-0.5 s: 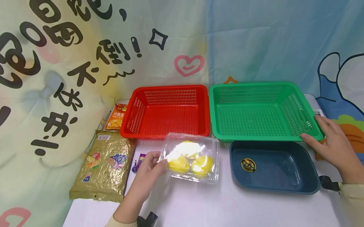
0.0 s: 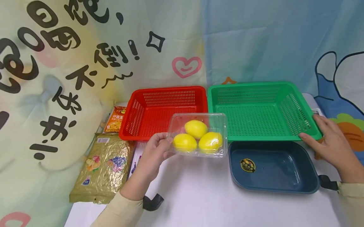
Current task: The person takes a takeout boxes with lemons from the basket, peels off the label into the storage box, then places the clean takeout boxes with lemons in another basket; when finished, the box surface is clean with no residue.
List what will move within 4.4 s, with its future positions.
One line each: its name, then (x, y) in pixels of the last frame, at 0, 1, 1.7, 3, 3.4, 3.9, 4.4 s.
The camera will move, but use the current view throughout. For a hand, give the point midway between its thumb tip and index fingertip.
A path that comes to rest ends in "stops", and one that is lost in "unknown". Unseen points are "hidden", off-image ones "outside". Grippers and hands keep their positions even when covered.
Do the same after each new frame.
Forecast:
clear plastic box of lemons: (197, 135) (230, 105) (240, 103) (256, 113) (256, 114) (257, 112) (259, 117)
left hand: (177, 137) (209, 107) (224, 104) (243, 108) (244, 106) stops

